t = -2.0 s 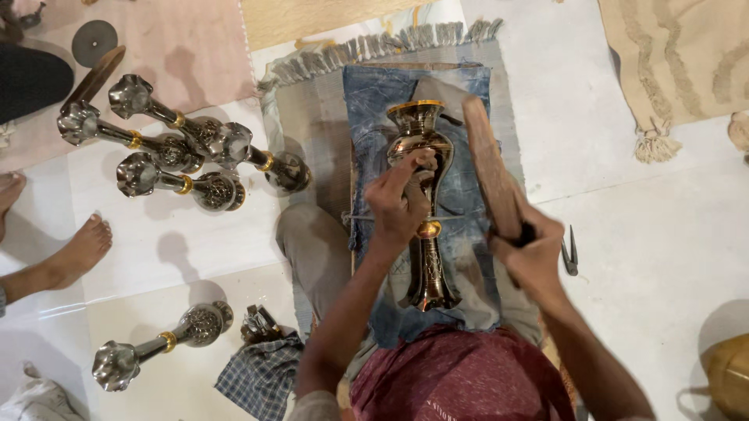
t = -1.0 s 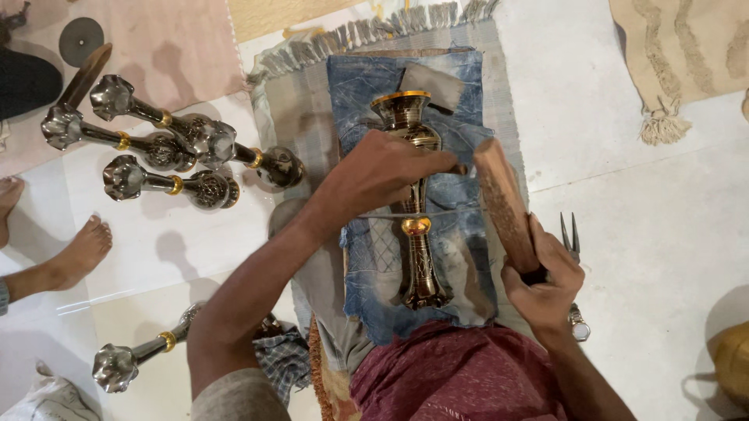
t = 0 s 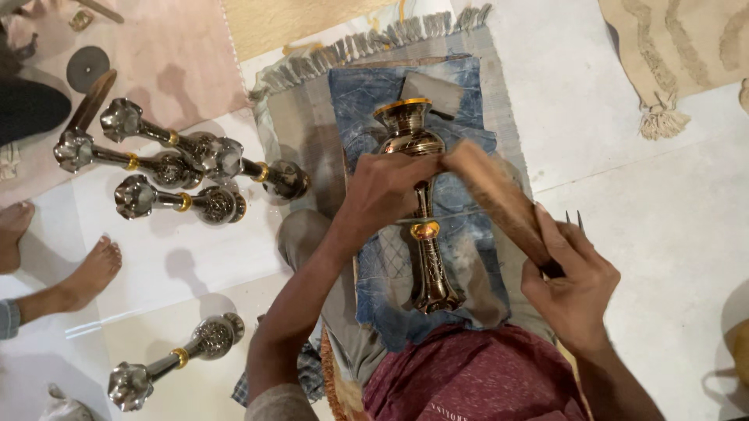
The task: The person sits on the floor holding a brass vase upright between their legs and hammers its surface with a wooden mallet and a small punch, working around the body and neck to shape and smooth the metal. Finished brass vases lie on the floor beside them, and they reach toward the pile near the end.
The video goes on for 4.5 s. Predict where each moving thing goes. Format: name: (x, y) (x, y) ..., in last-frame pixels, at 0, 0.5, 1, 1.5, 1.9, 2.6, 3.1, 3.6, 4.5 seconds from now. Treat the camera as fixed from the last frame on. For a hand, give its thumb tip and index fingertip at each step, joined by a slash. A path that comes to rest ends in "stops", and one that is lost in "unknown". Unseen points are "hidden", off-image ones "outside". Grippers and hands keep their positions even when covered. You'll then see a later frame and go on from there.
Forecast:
wooden mallet stick: (515, 218) (449, 328) (449, 338) (521, 254) (509, 242) (521, 255) (512, 225) (490, 201) (515, 176)
small metal punch: (433, 167) (349, 216) (375, 209) (450, 176) (459, 188) (458, 196) (433, 176) (400, 179) hidden
left hand: (415, 172)/(441, 161) (361, 219)/(349, 200) (384, 213)/(380, 193) (418, 171)/(458, 165) (439, 167)/(473, 177) (446, 184)/(469, 188) (409, 175)/(434, 167) (394, 180)/(400, 166) (413, 194)/(427, 175)
right hand: (539, 262)/(550, 213) (462, 331)/(464, 295) (466, 321)/(453, 296) (508, 294)/(518, 271) (506, 282)/(528, 239) (508, 260)/(531, 248) (530, 266)/(537, 217) (506, 242)/(509, 192) (531, 186)/(516, 155)

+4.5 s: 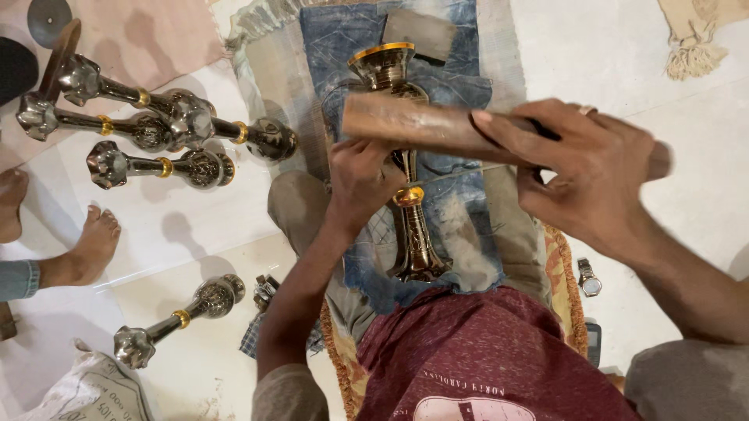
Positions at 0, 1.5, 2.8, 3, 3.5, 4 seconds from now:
wooden mallet stick: (497, 138) (448, 301) (480, 108) (496, 104) (463, 124) (506, 129)
left hand: (390, 158)/(403, 137) (375, 143)/(369, 126) (369, 162)/(357, 144) (369, 157)/(357, 139) (374, 153)/(364, 140) (389, 164)/(383, 154)
right hand: (517, 148)/(496, 114) (462, 277)/(455, 262) (483, 145)/(380, 97) (510, 147)/(415, 105) (493, 151)/(419, 104) (504, 143)/(427, 113)

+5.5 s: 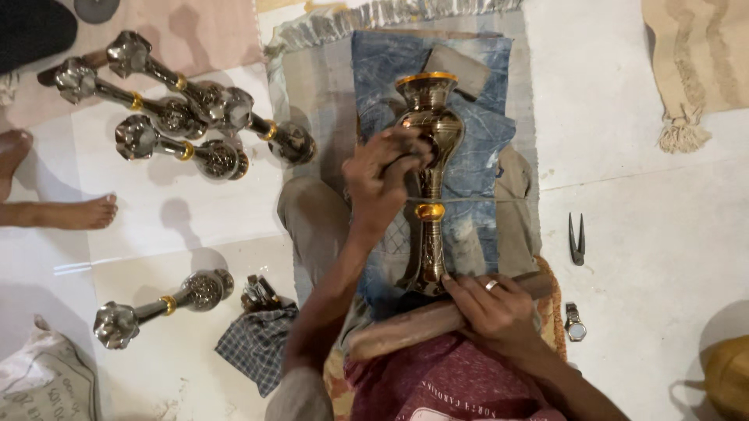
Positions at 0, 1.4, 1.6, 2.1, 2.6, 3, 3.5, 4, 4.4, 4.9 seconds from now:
wooden mallet stick: (451, 316) (524, 205) (540, 185) (531, 159) (535, 154) (511, 153) (556, 149) (542, 192) (525, 229) (518, 242)
small metal punch: (407, 144) (439, 151) hidden hidden hidden hidden hidden (438, 152) (444, 153) (470, 145)
left hand: (411, 153)/(415, 135) (425, 154)/(457, 137) (415, 162)/(440, 145) (396, 156)/(397, 135) (398, 163)/(400, 154) (404, 164)/(407, 159) (416, 168)/(428, 148) (430, 165)/(462, 149) (428, 153)/(460, 149) (447, 141)/(481, 141)
right hand: (460, 311)/(454, 281) (540, 232)/(555, 191) (551, 218)/(552, 158) (546, 184)/(506, 131) (524, 179)/(456, 136) (518, 176)/(444, 134) (539, 165)/(504, 126) (549, 215)/(565, 169) (524, 260)/(544, 219) (500, 277)/(529, 238)

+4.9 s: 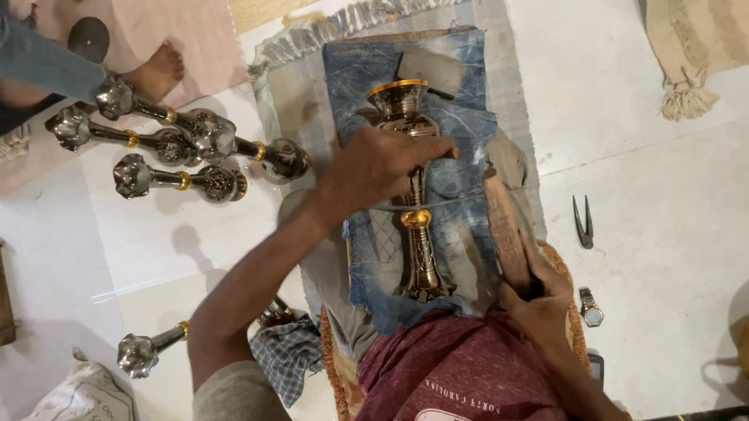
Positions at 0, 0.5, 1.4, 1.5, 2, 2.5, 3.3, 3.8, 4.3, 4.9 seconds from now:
wooden mallet stick: (509, 240) (536, 231) (503, 162) (537, 167) (486, 158) (552, 160) (528, 164) (508, 200) (506, 227) (526, 199)
small metal punch: (442, 152) (454, 171) hidden hidden hidden hidden hidden (437, 149) (460, 163) (451, 150)
left hand: (419, 150)/(452, 147) (432, 152)/(468, 163) (387, 176)/(399, 154) (389, 173)/(394, 155) (389, 165)/(383, 157) (393, 163)/(390, 155) (406, 171)/(424, 152) (405, 160)/(440, 137) (433, 146)/(474, 157) (420, 147)/(464, 142)
right hand: (494, 277)/(520, 235) (517, 254)/(543, 221) (529, 181)/(496, 128) (540, 190)/(485, 133) (510, 181)/(445, 137) (525, 176)/(458, 146) (545, 197)/(540, 143) (507, 246)/(517, 191) (506, 267)/(523, 220) (517, 229)/(529, 194)

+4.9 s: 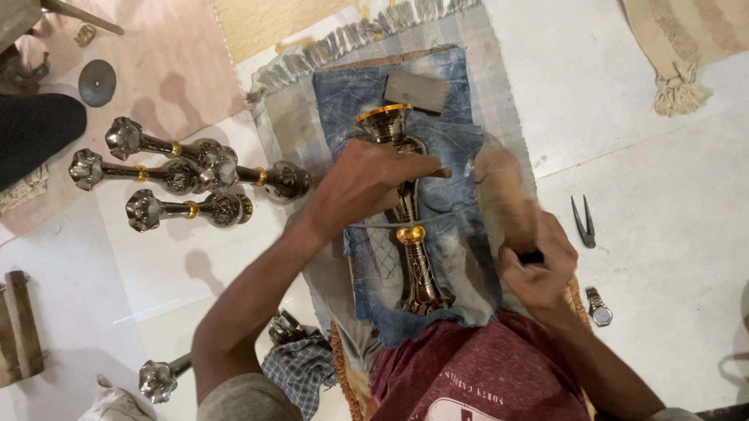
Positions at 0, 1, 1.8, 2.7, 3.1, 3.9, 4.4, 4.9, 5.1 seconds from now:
wooden mallet stick: (513, 210) (532, 169) (478, 166) (497, 161) (489, 166) (500, 212) (527, 196) (466, 134) (502, 132)
small metal punch: (434, 172) hidden hidden hidden hidden (427, 163) (418, 162) (375, 165) (372, 171)
left hand: (405, 170)/(445, 164) (372, 194)/(373, 179) (373, 186)/(378, 174) (381, 188)/(386, 163) (390, 196)/(400, 179) (396, 160)/(437, 154) (410, 163)/(427, 159) (367, 171)/(372, 144) (362, 177)/(361, 150)
right hand: (507, 240)/(515, 206) (496, 187)/(420, 161) (475, 182)/(392, 158) (499, 184)/(439, 143) (511, 189)/(475, 144) (501, 252)/(519, 206) (514, 236)/(524, 190) (493, 172)/(440, 112) (501, 162)/(425, 114)

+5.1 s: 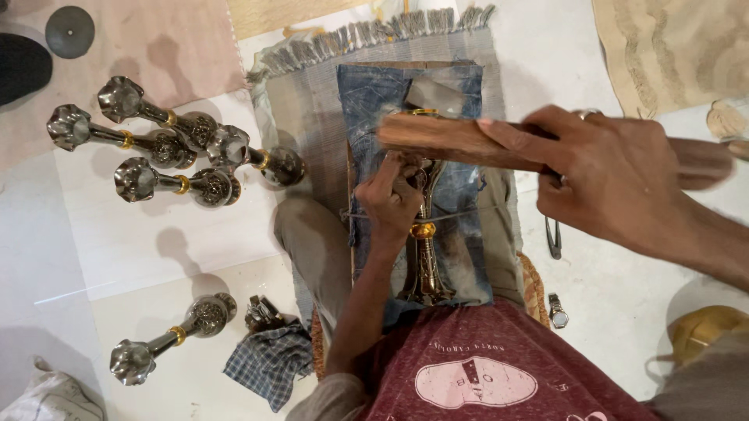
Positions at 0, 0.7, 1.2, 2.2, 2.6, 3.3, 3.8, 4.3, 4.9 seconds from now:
wooden mallet stick: (550, 149) (556, 147) (492, 147) (496, 131) (528, 115) (500, 121) (531, 131) (518, 173) (497, 154)
small metal punch: (407, 167) hidden hidden (402, 146) (394, 167) hidden hidden (421, 163) (397, 162)
left hand: (395, 172)/(401, 147) (396, 177)/(398, 160) (404, 175)/(407, 150) (392, 147)/(411, 127) (392, 163)/(394, 142) (389, 175)/(390, 158) (395, 169)/(402, 156) (408, 178)/(427, 155) (383, 164)/(398, 147)
right hand: (542, 174)/(485, 123) (542, 170)/(455, 140) (513, 168)/(436, 132) (529, 172)/(509, 111) (524, 142)/(452, 101) (472, 159)/(388, 143) (515, 153)/(447, 124) (539, 206)/(522, 157) (520, 200)/(512, 141)

